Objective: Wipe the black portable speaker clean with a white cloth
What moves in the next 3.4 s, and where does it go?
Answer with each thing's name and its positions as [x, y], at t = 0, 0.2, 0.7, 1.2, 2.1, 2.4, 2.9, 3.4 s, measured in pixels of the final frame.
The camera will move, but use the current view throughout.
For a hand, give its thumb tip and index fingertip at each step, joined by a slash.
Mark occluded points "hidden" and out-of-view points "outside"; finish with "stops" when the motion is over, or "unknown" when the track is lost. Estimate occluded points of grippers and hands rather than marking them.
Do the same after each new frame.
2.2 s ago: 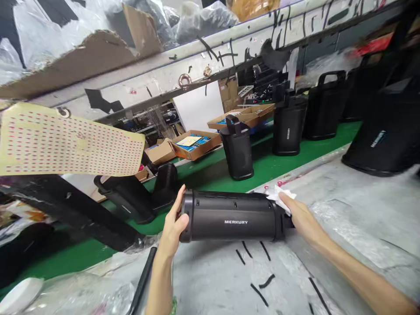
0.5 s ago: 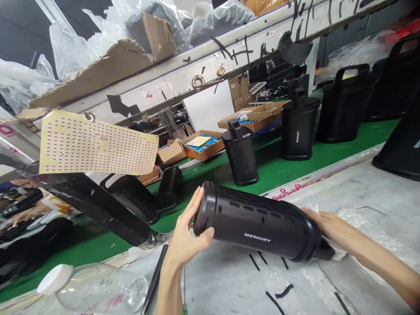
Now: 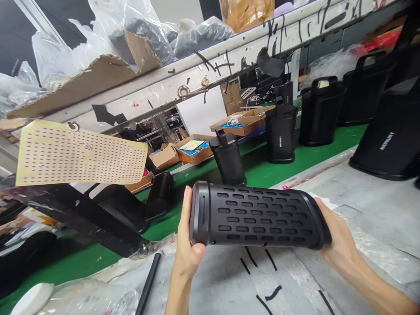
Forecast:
black portable speaker: [259, 216] [257, 220] [239, 225] [230, 226] [250, 242] [261, 236] [243, 238] [240, 237]
white wiping cloth: [326, 204] [320, 205] [306, 208] [288, 198] [314, 221] [342, 269] [308, 232] [223, 238]
left hand: [199, 238]/[189, 191] [199, 223]/[189, 191] [188, 205]/[189, 197] [186, 206]/[188, 200] [200, 262]/[194, 201] [189, 232]/[192, 196] [192, 217]/[189, 194] [187, 215]/[189, 197]

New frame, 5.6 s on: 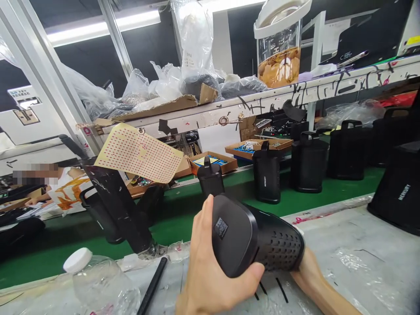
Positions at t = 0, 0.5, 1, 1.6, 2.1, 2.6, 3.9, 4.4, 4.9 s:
black portable speaker: [256, 239] [305, 246] [287, 231] [253, 244] [251, 242] [248, 240] [265, 233] [287, 245] [289, 255]
white wiping cloth: hidden hidden [357, 184] [306, 158] [255, 230] [319, 217] [279, 197] [287, 188] [312, 223]
left hand: [253, 259]/[208, 198] [269, 314]/[215, 202] [222, 234]/[215, 204] [253, 266]/[226, 201] unknown

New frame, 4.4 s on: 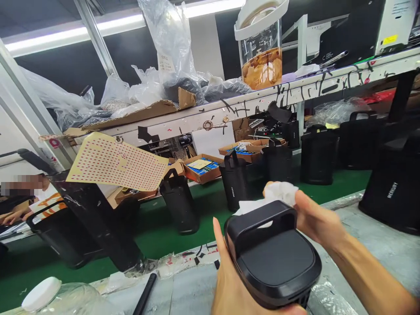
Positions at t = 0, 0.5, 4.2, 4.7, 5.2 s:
black portable speaker: [272, 262] [268, 285] [186, 206] stops
black portable speaker: hidden hidden [243, 251] [262, 271] [250, 250]
white wiping cloth: [272, 196] [295, 241] [252, 233] [341, 251] [324, 240]
left hand: [297, 309]/[211, 222] outside/[242, 230] [192, 224]/[196, 210] [197, 283]/[205, 222] [191, 225]/[195, 212]
right hand: [292, 192]/[266, 192] [266, 239]/[309, 271] [226, 245]/[227, 223] [319, 240]/[326, 262] [318, 224]/[313, 235]

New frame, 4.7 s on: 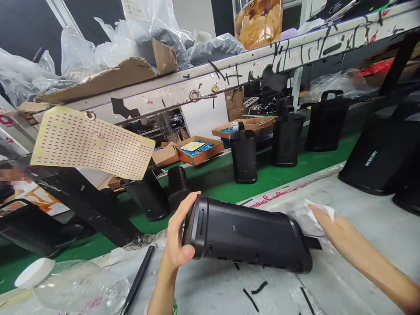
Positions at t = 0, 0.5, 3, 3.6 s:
black portable speaker: [248, 234] [239, 219] [222, 235] [228, 238]
white wiping cloth: [320, 213] [306, 205] [278, 217] [269, 202]
left hand: [188, 250]/[195, 197] [182, 202]/[187, 190] [167, 274]/[164, 230] [171, 242]/[181, 231]
right hand: [301, 205]/[305, 223] [303, 192]/[297, 202] [264, 205]/[264, 216] [269, 204]/[263, 208]

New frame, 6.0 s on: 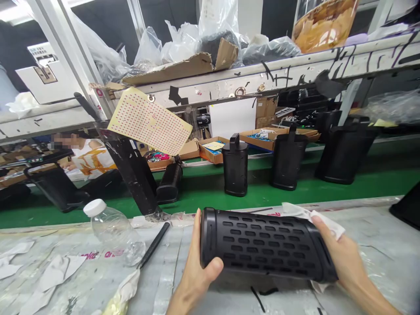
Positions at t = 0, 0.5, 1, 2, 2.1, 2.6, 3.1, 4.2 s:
black portable speaker: [266, 245] [258, 241] [259, 235] [249, 234] [247, 230] [278, 230] [289, 230] [206, 206]
white wiping cloth: [322, 223] [316, 218] [325, 219] [354, 224] [341, 220] [297, 192] hidden [239, 199]
left hand: [217, 250]/[198, 212] [202, 232]/[199, 213] [205, 263]/[190, 214] [241, 239]/[243, 192] [239, 235]/[242, 192] [292, 250]/[251, 186] [292, 257]/[256, 191] [121, 226]/[125, 180]
right hand: [311, 216]/[311, 224] [327, 222]/[328, 239] unknown

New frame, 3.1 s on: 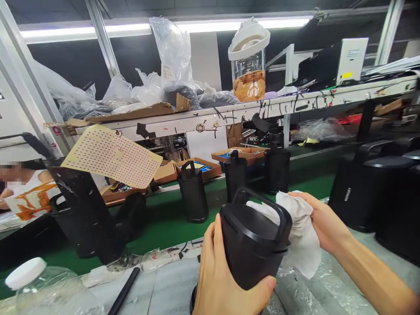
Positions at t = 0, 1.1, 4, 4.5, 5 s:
black portable speaker: [251, 249] [166, 240] [137, 223] stops
white wiping cloth: hidden [203, 226] [250, 251] [230, 254] [239, 250]
left hand: [256, 278]/[219, 215] [57, 294]/[71, 232] [172, 247]/[182, 245] unknown

